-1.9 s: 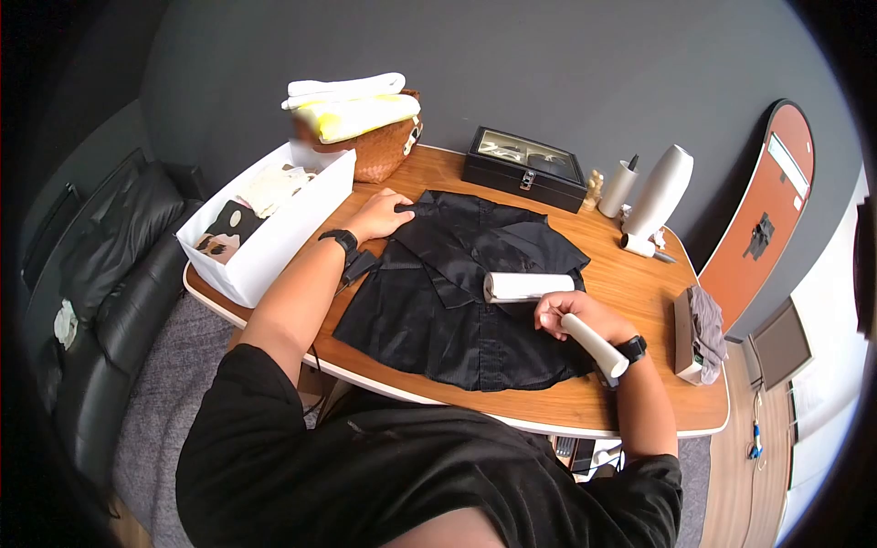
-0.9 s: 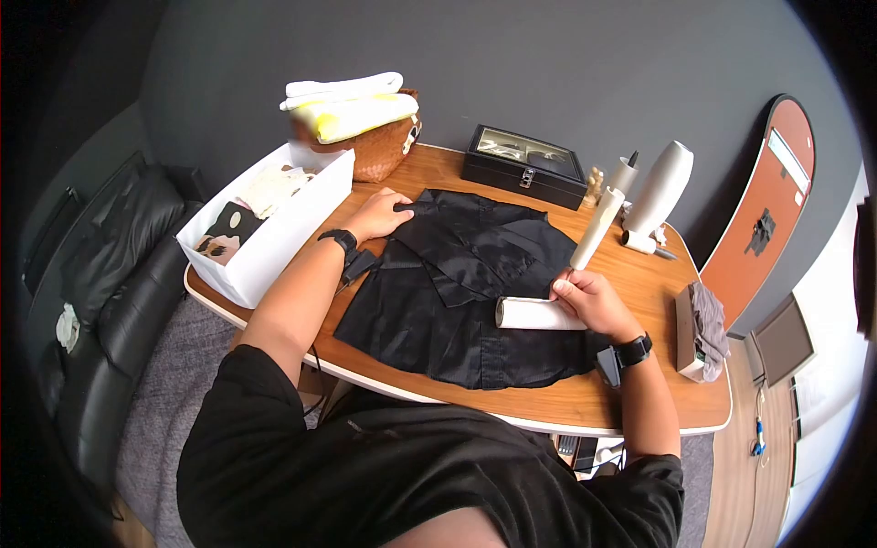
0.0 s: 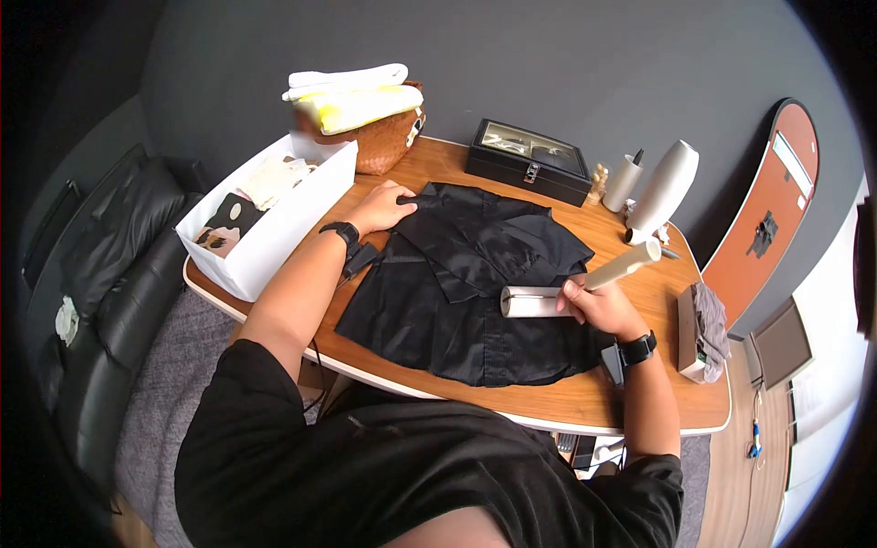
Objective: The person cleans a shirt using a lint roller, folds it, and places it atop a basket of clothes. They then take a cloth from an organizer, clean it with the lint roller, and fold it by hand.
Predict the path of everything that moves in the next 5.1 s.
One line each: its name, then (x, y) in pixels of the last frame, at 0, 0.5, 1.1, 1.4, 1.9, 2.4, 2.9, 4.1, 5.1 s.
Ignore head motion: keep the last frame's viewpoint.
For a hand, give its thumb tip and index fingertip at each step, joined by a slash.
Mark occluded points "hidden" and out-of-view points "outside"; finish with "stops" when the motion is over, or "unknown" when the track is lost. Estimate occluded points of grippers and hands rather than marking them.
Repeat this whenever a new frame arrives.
white lint roller: (537, 301) (538, 296) (546, 276) (555, 313) (510, 295) (562, 317) (563, 313) (479, 290) (473, 292)
right hand: (562, 284)/(561, 307) (559, 274)/(561, 301) (553, 289)/(552, 302) (575, 267)/(571, 290) (575, 269)/(561, 285) (600, 282)/(601, 273) (625, 250)/(614, 263) (574, 255)/(556, 274) (568, 258)/(563, 279)

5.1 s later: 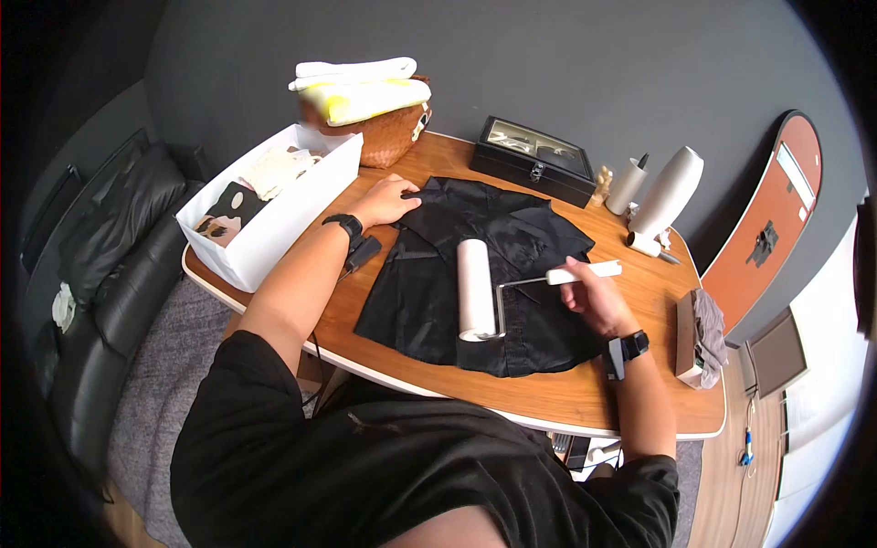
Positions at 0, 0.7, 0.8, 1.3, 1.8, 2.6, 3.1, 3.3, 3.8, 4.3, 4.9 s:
white lint roller: (476, 289) (558, 290) (544, 290) (511, 293) (541, 291) (547, 290) (498, 295) (487, 297) (556, 290) (497, 297) (505, 296)
right hand: (571, 259)/(565, 280) (628, 254)/(620, 266) (615, 254)/(607, 268) (591, 254)/(585, 272) (611, 254)/(605, 269) (614, 253)/(605, 266) (581, 253)/(577, 271) (575, 255)/(571, 270) (625, 253)/(621, 265) (580, 255)/(575, 272) (585, 253)/(579, 274)

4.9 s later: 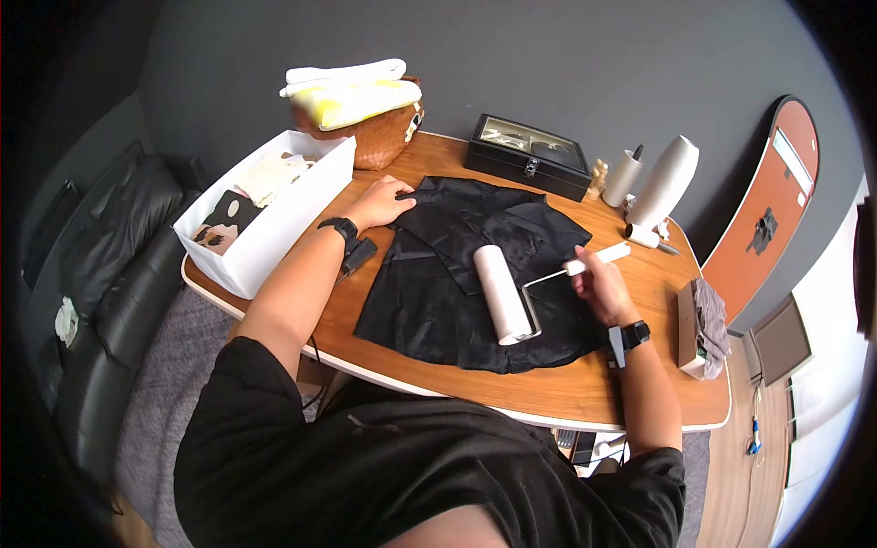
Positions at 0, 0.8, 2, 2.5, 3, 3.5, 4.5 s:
white lint roller: (503, 293) (530, 290) (489, 299) (565, 286) (475, 302) (566, 284) (562, 285)
right hand: (581, 247)/(576, 268) (603, 245)/(596, 261) (570, 249)/(567, 270) (630, 244)/(622, 256) (556, 253)/(544, 266) (623, 247)/(616, 259) (619, 246)/(612, 258)

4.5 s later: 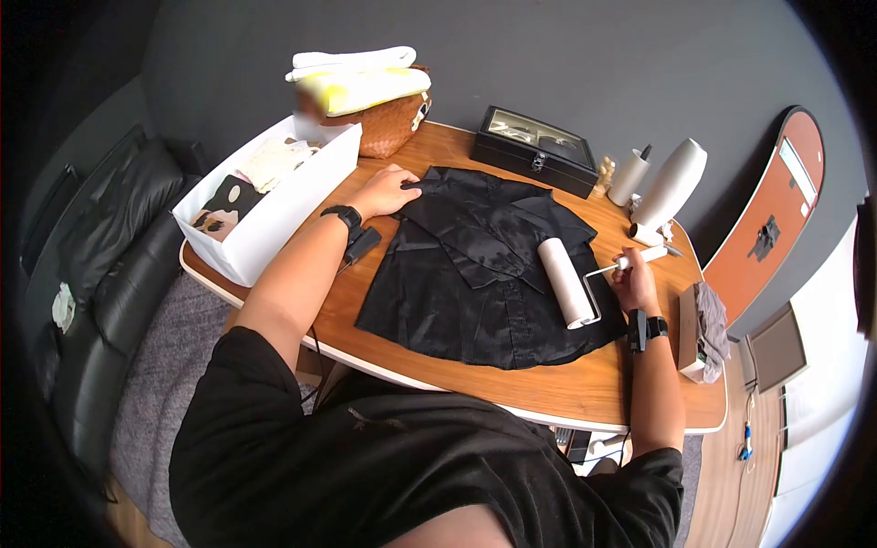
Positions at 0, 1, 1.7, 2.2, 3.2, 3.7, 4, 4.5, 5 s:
white lint roller: (566, 282) (554, 283) (543, 284) (539, 283) (555, 279) (543, 281) (581, 278) (506, 284) (560, 277)
right hand: (625, 246)/(617, 257) (617, 244)/(609, 259) (611, 243)/(604, 257) (607, 242)/(601, 255) (620, 243)/(612, 258) (607, 245)/(595, 256) (635, 247)/(623, 259) (584, 244)/(580, 265) (621, 242)/(613, 262)

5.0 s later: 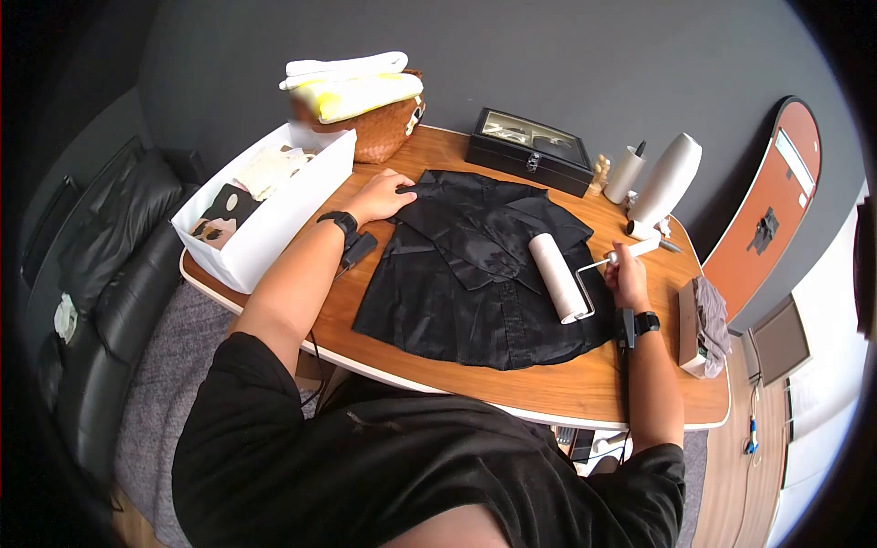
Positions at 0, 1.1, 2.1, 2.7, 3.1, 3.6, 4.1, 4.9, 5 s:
white lint roller: (558, 277) (554, 277) (575, 276) (492, 280) (569, 277) (496, 281) (565, 275) (512, 281) (535, 277)
right hand: (617, 240)/(610, 260) (613, 239)/(609, 259) (632, 241)/(628, 257) (578, 246)/(566, 256) (632, 245)/(626, 256) (581, 245)/(580, 263) (629, 243)/(625, 264) (588, 242)/(586, 263) (606, 241)/(604, 262)

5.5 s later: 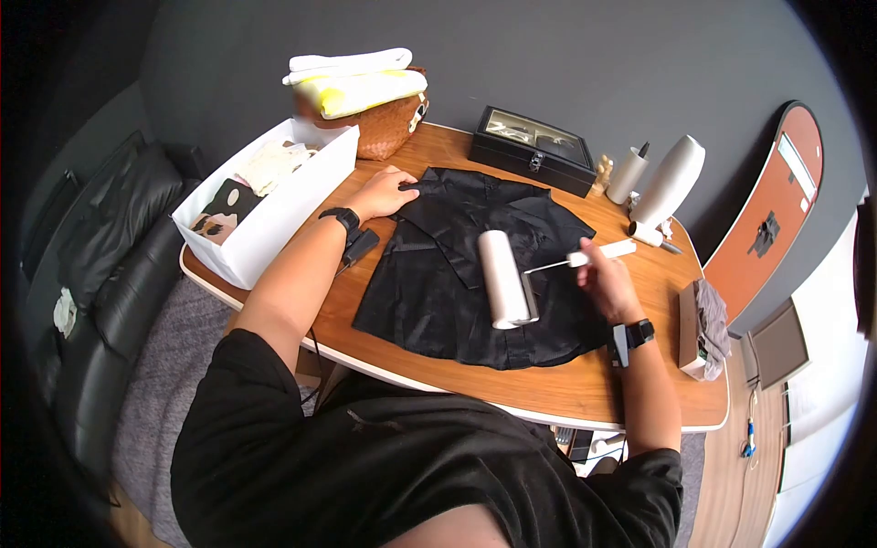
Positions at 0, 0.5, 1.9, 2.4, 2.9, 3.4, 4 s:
white lint roller: (503, 278) (546, 276) (568, 273) (507, 275) (583, 276) (608, 238) (585, 228)
right hand: (587, 240)/(583, 262) (618, 241)/(605, 249) (638, 243)/(628, 250) (590, 242)/(589, 266) (654, 237)/(647, 245) (678, 222)/(672, 220) (649, 237)/(637, 238)

